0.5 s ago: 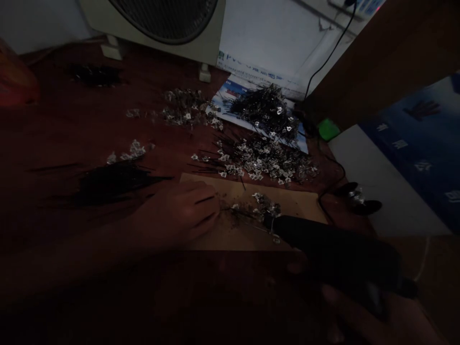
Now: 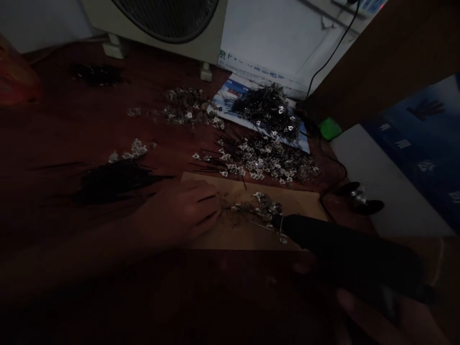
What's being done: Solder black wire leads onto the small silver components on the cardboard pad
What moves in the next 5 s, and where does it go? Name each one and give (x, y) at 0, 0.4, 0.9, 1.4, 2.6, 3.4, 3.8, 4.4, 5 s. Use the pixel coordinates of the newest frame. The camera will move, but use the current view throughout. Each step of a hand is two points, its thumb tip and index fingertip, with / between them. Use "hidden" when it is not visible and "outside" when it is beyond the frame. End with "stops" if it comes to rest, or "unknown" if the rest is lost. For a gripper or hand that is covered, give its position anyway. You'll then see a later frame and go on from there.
black soldering gun: hidden hidden (374, 171) (380, 174) (365, 179) (364, 177) (362, 178) stops
left hand: (221, 208)/(213, 213) (219, 207)/(213, 211) (216, 202)/(213, 206) (230, 177)/(225, 176) (239, 216)/(237, 215) (241, 212)/(238, 205) (236, 210)/(234, 207) (159, 244)/(158, 255) (162, 267)/(157, 270)

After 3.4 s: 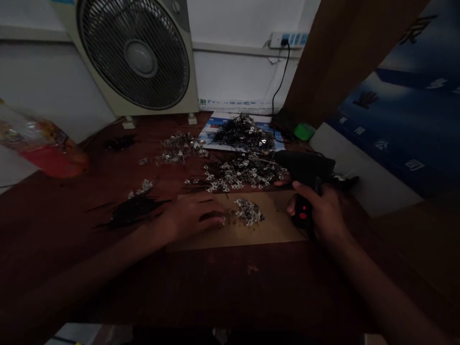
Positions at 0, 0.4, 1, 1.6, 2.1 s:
black wire lead with silver component: hidden hidden (182, 209) (182, 209) (195, 206)
left hand: (224, 218)/(225, 214) (220, 217)/(223, 216) (167, 252)/(168, 262) (169, 268)/(168, 273) (185, 224)/(186, 231)
right hand: (291, 180)/(283, 186) (290, 181)/(284, 186) (291, 183)/(285, 190) (292, 183)/(288, 191) (288, 187)/(286, 197)

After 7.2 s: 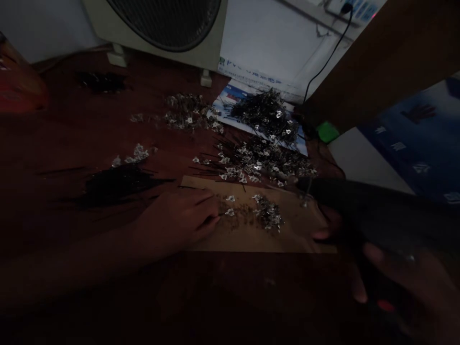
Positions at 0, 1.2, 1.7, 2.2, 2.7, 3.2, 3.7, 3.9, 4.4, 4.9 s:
black soldering gun: (395, 222) (358, 189) (347, 219) (335, 243) (333, 245) (335, 242) (336, 244) (337, 244) stops
black wire lead with silver component: hidden (194, 193) (190, 188) (215, 178) (216, 193) (217, 196) (218, 198) stops
left hand: (214, 211)/(208, 219) (193, 189)/(188, 189) (178, 186)/(174, 189) (201, 178)/(216, 174) (212, 191)/(209, 193) (211, 194)/(207, 195) (213, 198)/(209, 201) stops
right hand: (349, 227)/(349, 271) (336, 200)/(315, 198) (319, 235)/(325, 272) (305, 258)/(322, 293) (281, 248)/(287, 243) (307, 268)/(305, 267) (303, 269)/(306, 267) (309, 272)/(321, 278) (286, 250)/(293, 249) (307, 264)/(310, 266)

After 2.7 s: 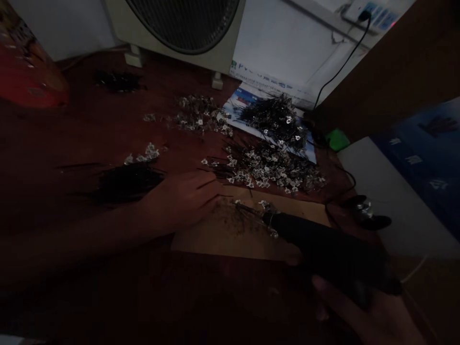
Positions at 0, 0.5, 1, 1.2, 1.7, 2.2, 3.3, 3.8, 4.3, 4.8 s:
black soldering gun: (344, 259) (346, 256) (346, 258) (347, 258) (349, 259) (349, 256) (348, 254) (390, 237) (373, 195) (365, 197)
left hand: (221, 194)/(218, 195) (219, 196)/(215, 198) (221, 201)/(217, 204) (221, 201)/(216, 204) (222, 202)/(216, 204) (224, 202)/(219, 204) (224, 203)/(220, 205) (222, 203)/(220, 206) (222, 203)/(217, 202) (229, 190)/(220, 190)
right hand: (289, 258)/(294, 252) (314, 280)/(311, 278) (311, 281)/(313, 278) (316, 284)/(328, 292) (293, 260)/(300, 258) (314, 275)/(316, 278) (318, 270)/(326, 286) (353, 247)/(334, 259) (347, 199)/(330, 200) (340, 196)/(328, 198)

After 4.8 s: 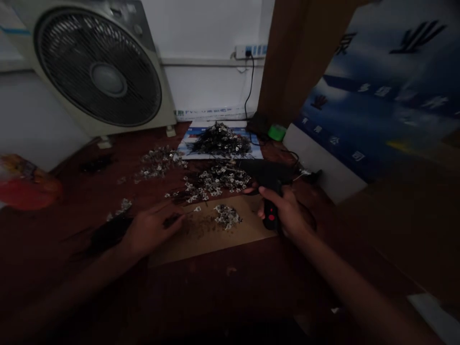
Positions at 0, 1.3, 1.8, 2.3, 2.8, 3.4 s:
black soldering gun: (272, 178) (266, 177) (268, 180) (270, 182) (270, 183) (273, 191)
left hand: (183, 211)/(182, 213) (196, 222)/(195, 221) (190, 219)/(190, 218) (181, 220)/(187, 215) (161, 222)/(165, 219) (163, 209)/(164, 212)
right hand: (256, 185)/(254, 189) (253, 185)/(250, 190) (253, 189)/(250, 193) (253, 190)/(251, 194) (253, 191)/(252, 194) (254, 204)/(263, 228)

